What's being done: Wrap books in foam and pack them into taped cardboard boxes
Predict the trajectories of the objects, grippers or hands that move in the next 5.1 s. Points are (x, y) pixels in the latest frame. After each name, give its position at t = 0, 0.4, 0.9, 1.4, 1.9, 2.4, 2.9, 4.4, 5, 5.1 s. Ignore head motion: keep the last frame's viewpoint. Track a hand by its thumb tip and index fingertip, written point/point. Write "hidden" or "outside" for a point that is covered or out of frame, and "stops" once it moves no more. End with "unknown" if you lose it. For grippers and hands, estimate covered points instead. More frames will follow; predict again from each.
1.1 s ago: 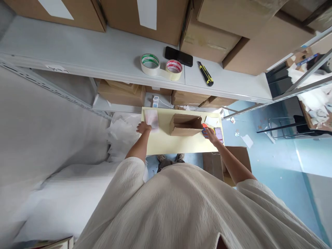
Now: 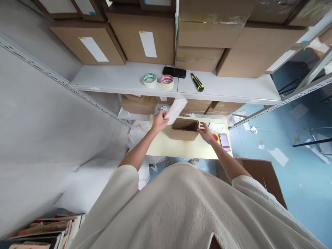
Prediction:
book wrapped in white foam: (176, 110) (187, 125) (181, 130) (181, 130) (181, 130) hidden hidden hidden hidden hidden
orange and blue tape dispenser: (214, 137) (214, 137) (214, 137) (214, 137) (214, 137) (214, 137) (214, 137) (211, 130) (195, 126) (197, 126)
left hand: (167, 119)/(166, 116) (177, 127)/(179, 124) (172, 127)/(170, 122) (175, 133)/(177, 133) (177, 134)/(177, 128) (176, 131)/(177, 123) (176, 132)/(176, 126) (178, 136)/(182, 131) stops
right hand: (197, 129)/(199, 122) (196, 130)/(196, 124) (197, 130)/(196, 125) (193, 133)/(192, 130) (190, 137)/(190, 131) (196, 132)/(196, 122) (196, 133)/(194, 123) (212, 131)/(212, 132) (193, 133)/(198, 126) (194, 133)/(199, 127)

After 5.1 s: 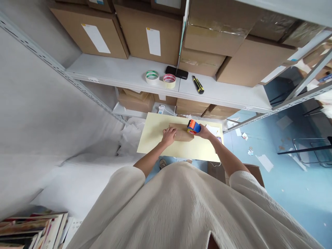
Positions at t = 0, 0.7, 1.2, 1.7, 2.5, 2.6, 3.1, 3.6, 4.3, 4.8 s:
orange and blue tape dispenser: (194, 127) (193, 129) (183, 126) (184, 126) (186, 127) (187, 127) (188, 128) (188, 128) (186, 128) (213, 132)
left hand: (174, 134)/(178, 130) (184, 125)/(182, 120) (174, 126)/(168, 121) (166, 127)/(160, 123) (165, 128)/(158, 126) (166, 129)/(160, 127) (171, 131)/(166, 129) unknown
right hand: (191, 134)/(196, 129) (190, 134)/(195, 129) (185, 134)/(189, 128) (187, 133)/(190, 126) (188, 133)/(192, 127) (188, 134)/(192, 128) (191, 136)/(193, 128) (189, 135)/(193, 129) (195, 134)/(192, 129) (220, 139)/(217, 133)

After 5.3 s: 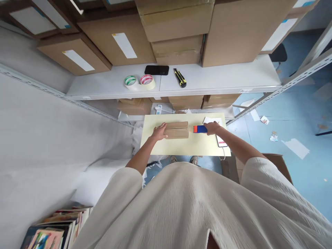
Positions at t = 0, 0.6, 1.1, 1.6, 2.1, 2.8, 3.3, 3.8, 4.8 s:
orange and blue tape dispenser: (200, 129) (200, 129) (203, 132) (205, 134) (205, 134) (202, 132) (202, 131) (188, 122) (182, 126)
left hand: (167, 136)/(168, 124) (168, 136)/(167, 123) (168, 137)/(168, 124) (170, 139)/(166, 124) (167, 139)/(163, 125) (173, 140)/(175, 132) (174, 139)/(177, 132) (174, 139)/(178, 132) (175, 125)/(174, 120)
right hand: (209, 134)/(205, 128) (200, 136)/(203, 130) (203, 137)/(203, 133) (185, 132)/(189, 125) (184, 136)/(188, 124) (203, 137)/(203, 133) (204, 134)/(205, 133) (187, 130)/(192, 124) (183, 135)/(186, 128)

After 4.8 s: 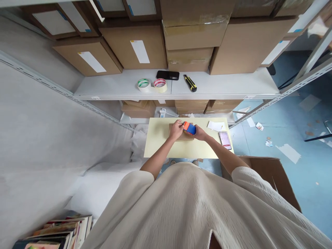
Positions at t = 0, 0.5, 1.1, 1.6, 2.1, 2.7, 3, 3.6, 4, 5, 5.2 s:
small cardboard box: (181, 133) (181, 133) (181, 133) (181, 133) (181, 133) (181, 133) (181, 133) (179, 132) (174, 133) (177, 140) (177, 141)
orange and blue tape dispenser: (189, 128) (188, 129) (195, 136) (208, 142) (202, 145) (196, 145) (195, 145) (197, 145) (204, 147) (199, 144) (198, 144)
left hand: (184, 126)/(183, 122) (179, 127)/(176, 122) (183, 129)/(180, 124) (193, 128)/(193, 121) (196, 130)/(199, 122) (194, 132)/(197, 129) (191, 132)/(193, 131) (189, 140)/(191, 136) (184, 128)/(185, 125) (190, 138)/(188, 137) (190, 137)/(188, 137)
right hand: (190, 136)/(193, 130) (191, 136)/(193, 131) (199, 146)/(200, 140) (205, 147)/(212, 147) (199, 151)/(203, 150) (194, 150)/(197, 149) (193, 150)/(195, 149) (197, 151)/(197, 149) (205, 151)/(204, 149) (200, 148)/(199, 147) (199, 148)/(198, 147)

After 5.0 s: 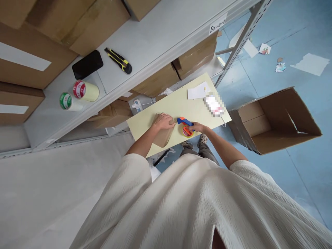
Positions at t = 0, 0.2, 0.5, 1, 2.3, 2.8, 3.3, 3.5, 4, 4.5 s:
small cardboard box: (162, 131) (163, 132) (166, 128) (167, 125) (160, 117) (162, 115) (162, 115) (161, 116) (164, 113) (164, 113)
orange and blue tape dispenser: (186, 126) (184, 127) (190, 129) (194, 130) (196, 131) (191, 124) (194, 132) (196, 135) (189, 125) (191, 121)
left hand: (174, 124)/(172, 123) (174, 122)/(172, 122) (167, 110)/(165, 114) (167, 112)/(163, 107) (177, 121)/(177, 109) (173, 109)/(171, 101) (164, 105)/(155, 98) (174, 120)/(172, 108) (177, 107)/(168, 99) (177, 106)/(168, 99)
right hand: (188, 130)/(188, 128) (186, 132)/(186, 130) (191, 134)/(191, 131) (196, 135)/(196, 131) (196, 136)/(197, 133) (192, 130)/(193, 128) unknown

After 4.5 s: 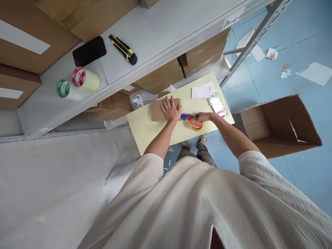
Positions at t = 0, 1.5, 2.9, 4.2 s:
small cardboard box: (165, 110) (167, 120) (166, 122) (161, 118)
orange and blue tape dispenser: (192, 120) (192, 72) (172, 16) (172, 16)
left hand: (179, 104)/(171, 96) (169, 127)/(165, 116) (155, 123)/(148, 117) (151, 128)/(152, 127)
right hand: (197, 124)/(194, 120) (198, 79)/(202, 71) (168, 115)/(170, 104) (173, 120)/(175, 116)

